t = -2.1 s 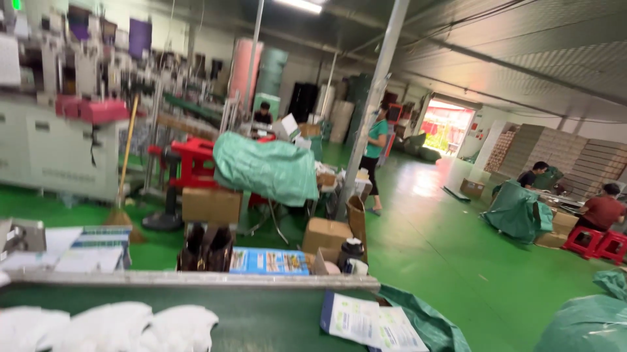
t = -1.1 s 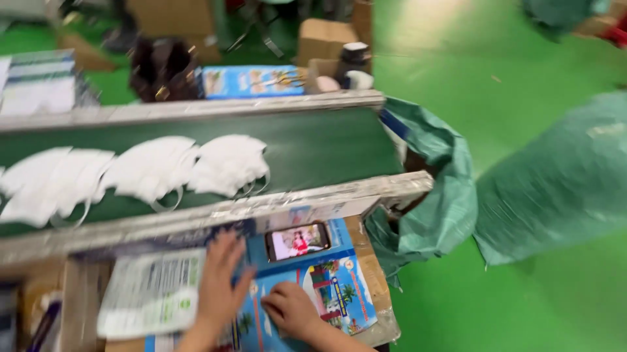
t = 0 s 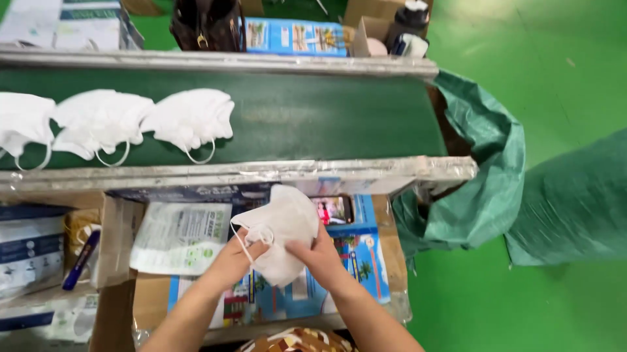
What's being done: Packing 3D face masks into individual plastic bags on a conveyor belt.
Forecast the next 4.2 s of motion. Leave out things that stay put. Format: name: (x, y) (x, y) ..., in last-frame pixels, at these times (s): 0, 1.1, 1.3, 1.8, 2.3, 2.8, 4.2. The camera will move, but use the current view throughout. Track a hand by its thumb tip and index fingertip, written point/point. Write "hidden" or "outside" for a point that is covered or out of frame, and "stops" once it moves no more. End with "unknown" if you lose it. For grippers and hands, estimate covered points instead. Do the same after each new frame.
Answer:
stack of white masks: (280, 233) (282, 264) (283, 262) (292, 280) (286, 261) (286, 254) hidden
white and navy mask bag: (186, 238) (186, 238) (186, 238) (186, 238) (194, 237) (246, 240) (269, 286)
left hand: (264, 249)/(269, 234) (265, 277)/(273, 248) (263, 272)/(274, 236) (246, 258)/(250, 231) (238, 244)/(235, 232) (258, 261)/(252, 258) (272, 264)/(270, 262)
right hand: (302, 246)/(306, 212) (282, 286)/(306, 243) (283, 278)/(297, 237) (304, 279)/(297, 268) (300, 276)/(288, 252) (280, 250)/(286, 244) (286, 274)/(289, 274)

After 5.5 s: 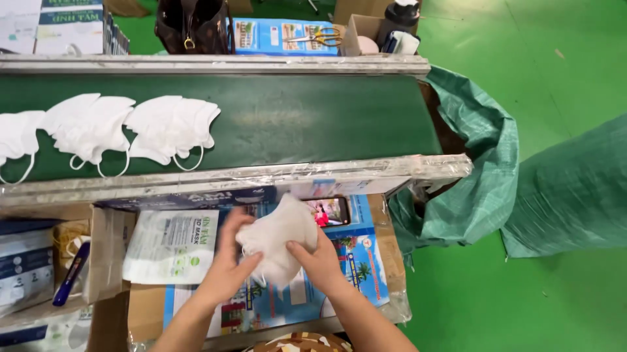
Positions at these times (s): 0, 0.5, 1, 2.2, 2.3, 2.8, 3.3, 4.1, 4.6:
stack of white masks: (279, 238) (270, 273) (270, 278) (264, 278) (261, 278) (274, 253) (265, 270) hidden hidden
white and navy mask bag: (176, 246) (176, 246) (176, 246) (176, 249) (176, 247) (233, 237) (248, 298) (266, 294) (263, 305)
left hand: (262, 257)/(254, 223) (271, 285)/(274, 241) (255, 277)/(258, 249) (219, 235)/(213, 233) (220, 234)/(211, 234) (248, 260)/(241, 263) (251, 258)/(247, 249) (270, 275)/(268, 263) (263, 288)/(262, 276)
right hand: (293, 251)/(297, 222) (274, 289)/(282, 248) (287, 289)/(281, 278) (287, 286)/(271, 268) (286, 284)/(271, 266) (272, 249)/(276, 241) (272, 294)/(269, 280) (284, 275)/(283, 258) (278, 287)/(282, 282)

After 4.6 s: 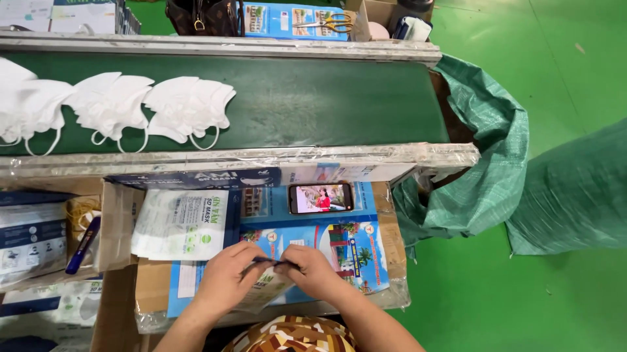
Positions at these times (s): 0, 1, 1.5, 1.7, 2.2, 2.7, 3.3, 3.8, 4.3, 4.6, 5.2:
stack of white masks: (189, 108) (189, 108) (189, 108) (266, 96) (279, 231) (285, 255) (383, 298) (279, 265) (291, 241) (277, 250) hidden
white and navy mask bag: (265, 284) (260, 275) (405, 108) stops
white and navy mask bag: (185, 225) (185, 225) (185, 225) (185, 225) (185, 225) (185, 225) (188, 218) (190, 227) (247, 225) (251, 247) (256, 249)
left hand: (266, 269)/(265, 258) (245, 252)/(246, 247) (304, 133)/(273, 93) (280, 120)/(272, 92) (264, 236)/(270, 226) (276, 267)/(281, 222) (238, 235)/(234, 223) (232, 228)/(226, 223) (260, 256)/(253, 251) (256, 243)/(252, 238) (250, 240)/(249, 239)
right hand: (281, 270)/(285, 266) (296, 272)/(304, 271) (302, 261)/(301, 253) (296, 264)/(296, 258) (306, 232)/(302, 213) (280, 268)/(283, 240) (315, 270)/(308, 264) (299, 277)/(281, 253) (280, 244)/(282, 237) (273, 269)/(268, 262) (273, 280)/(269, 269)

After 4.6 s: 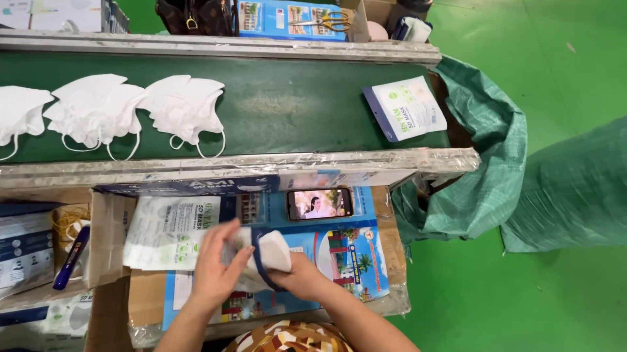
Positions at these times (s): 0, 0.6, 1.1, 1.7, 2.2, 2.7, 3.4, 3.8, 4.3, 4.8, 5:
stack of white masks: (183, 107) (183, 107) (183, 107) (183, 107) (273, 114) (271, 244) (284, 256) (296, 236) (261, 262) (278, 252) (273, 255)
white and navy mask bag: (249, 262) (254, 264) (264, 288) (375, 133) (440, 107) stops
white and navy mask bag: (174, 233) (174, 233) (174, 233) (174, 233) (174, 233) (174, 233) (174, 233) (183, 231) (213, 225) (235, 247) (252, 280)
left hand: (252, 248)/(247, 242) (245, 244)/(245, 243) (260, 267)/(261, 259) (233, 150)/(212, 121) (255, 141)/(258, 119) (250, 256)/(233, 212) (264, 267)/(270, 232) (232, 235)/(225, 222) (237, 241)/(232, 239) (255, 251)/(252, 247) (247, 247)/(245, 237)
right hand: (270, 272)/(264, 265) (270, 284)/(265, 273) (274, 268)/(274, 264) (329, 219)/(318, 219) (283, 254)/(285, 248) (286, 250)/(289, 231) (277, 268)/(277, 250) (298, 258)/(298, 252) (267, 276)/(261, 252) (269, 270)/(265, 265) (268, 277)/(264, 268)

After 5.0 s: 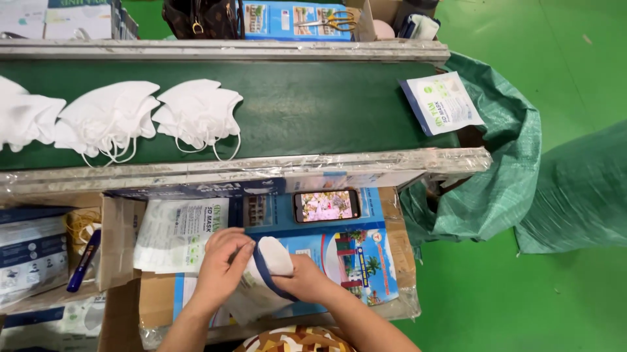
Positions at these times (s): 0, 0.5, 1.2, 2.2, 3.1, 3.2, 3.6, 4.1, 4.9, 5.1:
stack of white masks: (197, 112) (197, 112) (197, 112) (273, 224) (281, 268) (292, 272) (287, 249) (268, 260) (269, 268) hidden
white and navy mask bag: (253, 284) (251, 272) (265, 288) (424, 112) (424, 112) (424, 112) hidden hidden hidden hidden
white and navy mask bag: (183, 236) (183, 236) (183, 236) (183, 236) (183, 236) (183, 236) (187, 237) (222, 232) (253, 292) (258, 278)
left hand: (250, 249)/(247, 239) (249, 252)/(248, 251) (251, 261)/(253, 252) (241, 227)/(249, 213) (264, 276)/(276, 242) (245, 258)/(253, 229) (238, 240)/(232, 226) (248, 257)/(248, 256) (245, 249)/(245, 250) (257, 257)/(257, 258)
right hand: (272, 279)/(268, 270) (271, 288)/(267, 276) (284, 268)/(287, 265) (301, 238)/(308, 199) (288, 276)/(283, 255) (310, 273)/(302, 258) (302, 258)/(297, 245) (271, 260)/(271, 246) (277, 279)/(269, 271) (275, 291)/(272, 285)

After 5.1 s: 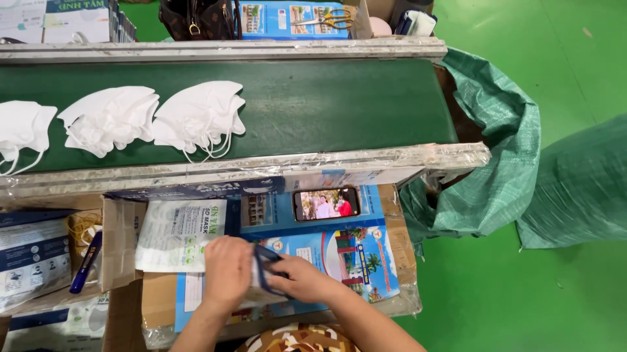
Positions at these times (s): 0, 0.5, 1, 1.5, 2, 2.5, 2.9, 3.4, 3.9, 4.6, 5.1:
stack of white masks: (200, 114) (200, 114) (200, 114) (200, 114) (212, 103) (270, 224) (274, 254) (271, 251) (370, 286) (258, 264) (284, 247)
white and navy mask bag: (255, 276) (256, 285) (263, 286) (358, 145) (436, 88) (436, 88) (436, 88) (436, 88) hidden hidden hidden
white and navy mask bag: (186, 235) (186, 235) (186, 235) (186, 235) (186, 235) (186, 235) (186, 235) (186, 235) (184, 227) (225, 223) (250, 245)
left hand: (257, 257)/(256, 258) (253, 268)/(251, 257) (255, 273)/(252, 263) (204, 171)/(184, 147) (201, 136)/(203, 113) (244, 249)/(232, 211) (263, 270)/(262, 221) (265, 269)/(271, 227) (228, 237)/(231, 218) (247, 243)/(239, 241) (259, 252)/(254, 244)
right hand: (276, 291)/(273, 284) (273, 277)/(270, 264) (276, 275)/(279, 271) (330, 219)/(317, 216) (290, 255)/(287, 252) (285, 243)/(290, 222) (282, 264)/(281, 236) (271, 275)/(273, 239) (311, 258)/(304, 255) (269, 274)/(268, 250) (274, 268)/(271, 261)

